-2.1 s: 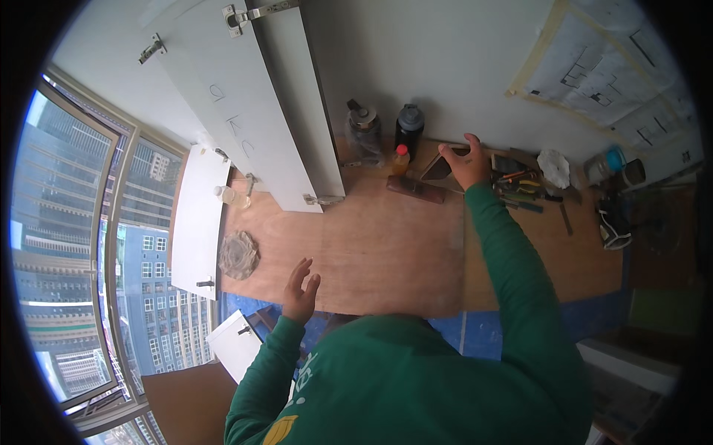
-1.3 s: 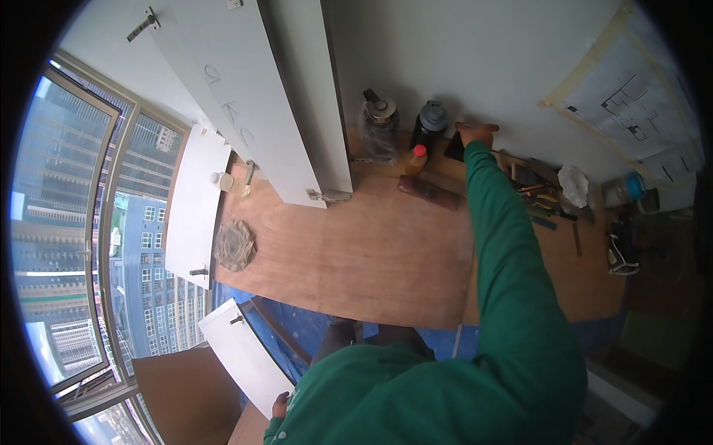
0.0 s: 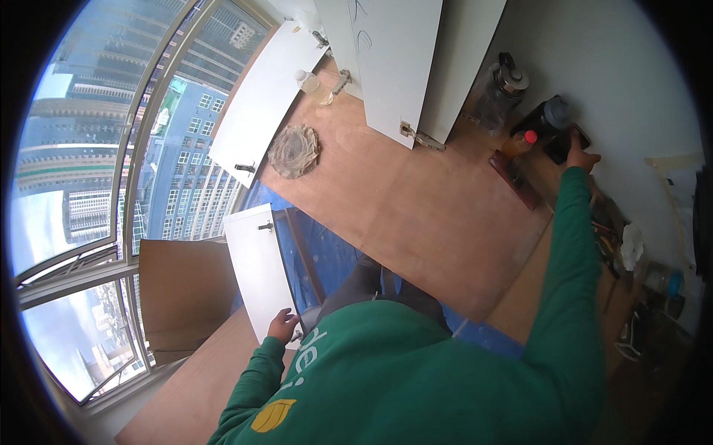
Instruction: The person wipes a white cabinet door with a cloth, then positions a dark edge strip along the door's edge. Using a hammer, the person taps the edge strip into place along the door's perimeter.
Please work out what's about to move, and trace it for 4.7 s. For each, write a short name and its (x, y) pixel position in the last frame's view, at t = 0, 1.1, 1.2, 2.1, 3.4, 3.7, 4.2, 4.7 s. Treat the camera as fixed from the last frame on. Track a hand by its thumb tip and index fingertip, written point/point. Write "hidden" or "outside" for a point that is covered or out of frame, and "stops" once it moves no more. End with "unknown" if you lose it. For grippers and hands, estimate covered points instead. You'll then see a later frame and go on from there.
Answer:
dirty beige cloth: (294, 151) (294, 151) (294, 151) (294, 151) (294, 151) (296, 152) (320, 139) (347, 121)
left hand: (296, 317)/(289, 311) (276, 218)/(278, 218) (266, 208)/(272, 207) (261, 183)/(267, 184) (288, 193)/(287, 189) (312, 167)/(297, 145) (320, 140)/(322, 135) (357, 118)/(355, 111)
right hand: (570, 132)/(599, 161) (452, 317)/(454, 317) (452, 311)/(454, 312) (435, 316)/(436, 317) (433, 301)/(432, 301) (454, 308)/(454, 310) (450, 328)/(450, 330) (446, 341)/(446, 339)

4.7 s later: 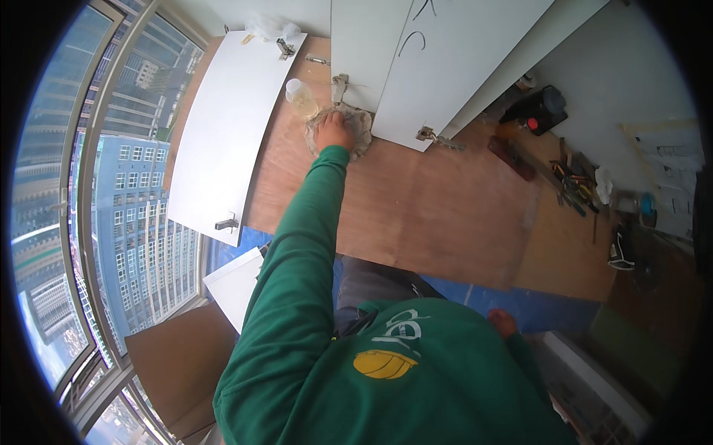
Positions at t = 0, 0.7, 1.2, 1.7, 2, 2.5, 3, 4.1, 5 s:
dirty beige cloth: (341, 130) (337, 120) (338, 138) (340, 114) (345, 144) (342, 124) (423, 222) (294, 148) (275, 156)
left hand: (348, 125)/(343, 117) (338, 128)/(333, 115) (331, 139)/(334, 130) (343, 122)/(335, 108) (344, 139)/(342, 130) (350, 139)/(347, 118) (418, 241)/(426, 226) (299, 162)/(294, 151) (276, 166)/(267, 156)
right hand: (489, 316)/(488, 315) (482, 321)/(481, 318) (480, 321)/(480, 320) (480, 319)/(481, 316) (478, 323)/(478, 322) (480, 319)/(482, 316) (474, 319)/(473, 318) (485, 300)/(484, 298) (458, 315)/(460, 310)

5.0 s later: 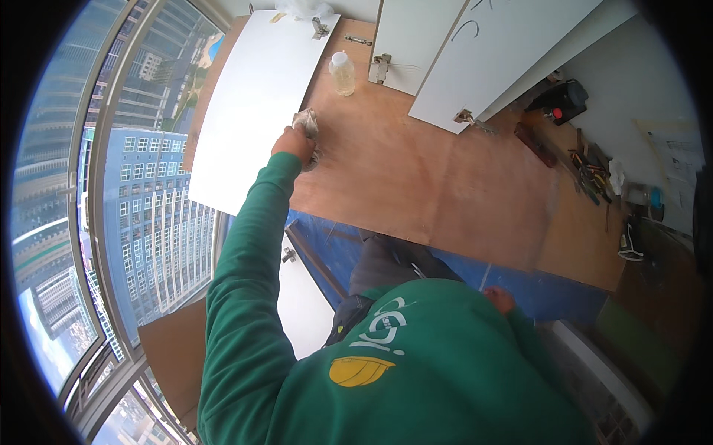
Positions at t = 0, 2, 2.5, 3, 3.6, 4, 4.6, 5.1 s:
dirty beige cloth: (306, 135) (485, 313) (572, 263) stops
white cabinet door with hinges: (256, 109) (256, 109) (256, 109) (256, 109) (256, 109) (254, 116) (248, 116) (242, 119)
left hand: (308, 144)/(298, 135) (494, 314)/(497, 312) (559, 298)/(557, 271) (398, 302)/(401, 291) (283, 251)/(291, 261) (209, 194)/(192, 202) (222, 207)/(235, 207) (209, 210)/(213, 200)
right hand: (484, 295)/(485, 291) (489, 355)/(485, 355) (489, 328)/(487, 326) (504, 291)/(503, 291) (483, 264)/(482, 262) (432, 230)/(433, 228) (305, 123)/(316, 128) (288, 86)/(289, 88)

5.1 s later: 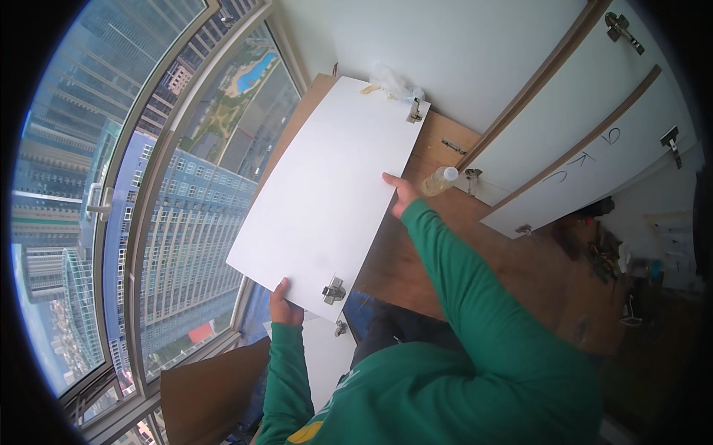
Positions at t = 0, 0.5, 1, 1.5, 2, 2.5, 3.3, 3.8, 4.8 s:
white cabinet door with hinges: (329, 195) (328, 209) (361, 232) (491, 312) (511, 324) (507, 310) (500, 303) stops
translucent plastic bag: (397, 86) (387, 69) (433, 56) (601, 222) (567, 322) (559, 332) (552, 334) (549, 336) (524, 323)
left hand: (284, 281)/(284, 269) (265, 311)/(274, 302) (255, 355)/(271, 334) (293, 375)/(301, 344) (416, 322)/(421, 305) (436, 290)/(437, 278) (417, 274)/(403, 267) (348, 291)/(340, 288) (370, 378)/(364, 368)
right hand: (382, 174)/(377, 173) (351, 191)/(364, 179) (379, 324)/(374, 293) (494, 391)/(495, 376) (508, 362)/(508, 352) (501, 348)/(501, 338) (505, 344)/(489, 333) (503, 342)/(485, 333) (544, 329)/(548, 320)

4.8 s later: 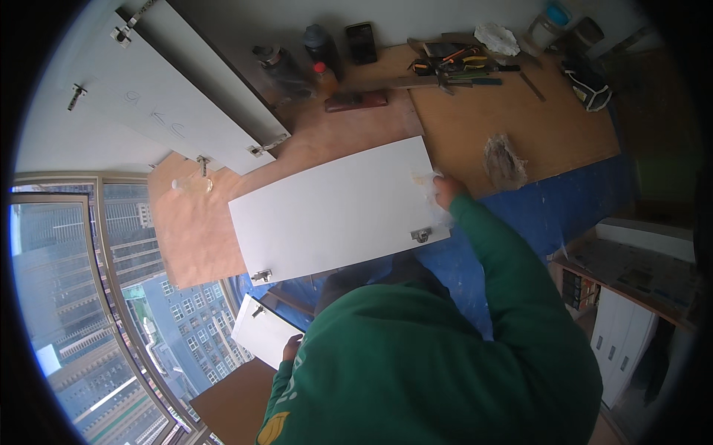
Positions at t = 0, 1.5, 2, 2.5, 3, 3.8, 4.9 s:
translucent plastic bag: (436, 200) (447, 202) (386, 212) (355, 246) (331, 242) (329, 231) (154, 202)
left hand: (306, 341)/(300, 333) (312, 289)/(307, 279) (384, 271)/(363, 224) (358, 255)/(339, 224) (335, 246)/(323, 235) (355, 259)/(312, 225) (158, 199)/(153, 201)
right hand: (439, 194)/(436, 181) (450, 197)/(449, 178) (383, 207)/(377, 192) (371, 247)/(351, 242) (357, 260)/(328, 231) (339, 234)/(328, 217) (429, 271)/(430, 264)

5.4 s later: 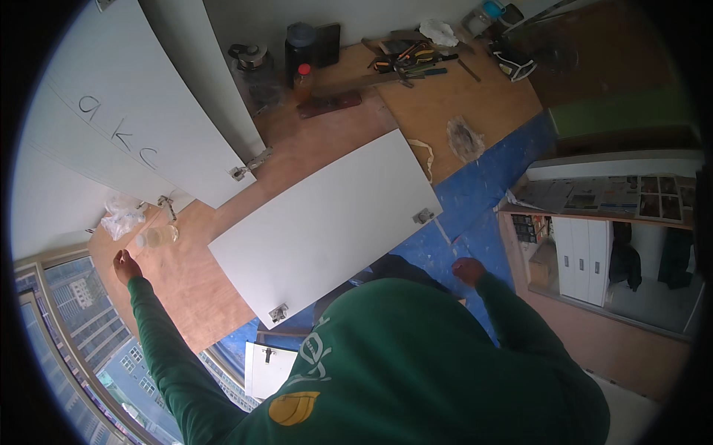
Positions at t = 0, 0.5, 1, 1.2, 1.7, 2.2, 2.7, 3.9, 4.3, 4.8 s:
white cabinet door with hinges: (325, 220) (325, 220) (325, 220) (325, 220) (325, 220) (323, 218) (326, 223) (334, 206) (336, 215) (340, 216)
strip of masking tape: (427, 156) (427, 150) (430, 147) (429, 144) (422, 155) (422, 160) (425, 169) (432, 175) (404, 162) (399, 172)
left hand: (123, 249)/(119, 250) (223, 363)/(229, 373) (358, 364)/(354, 370) (347, 363)/(343, 367) (358, 339)/(354, 339) (368, 245)/(373, 242) (362, 260)/(368, 250) (365, 223)/(369, 219) (370, 245)/(374, 240) (374, 246)/(379, 243)
right hand: (453, 271)/(453, 268) (430, 183)/(424, 175) (421, 175)/(422, 175) (422, 171)/(421, 170) (420, 179)/(422, 177) (420, 178)/(424, 177) (425, 181)/(429, 184) (425, 164)/(422, 166) (392, 152)/(391, 157) (393, 170)/(390, 172)

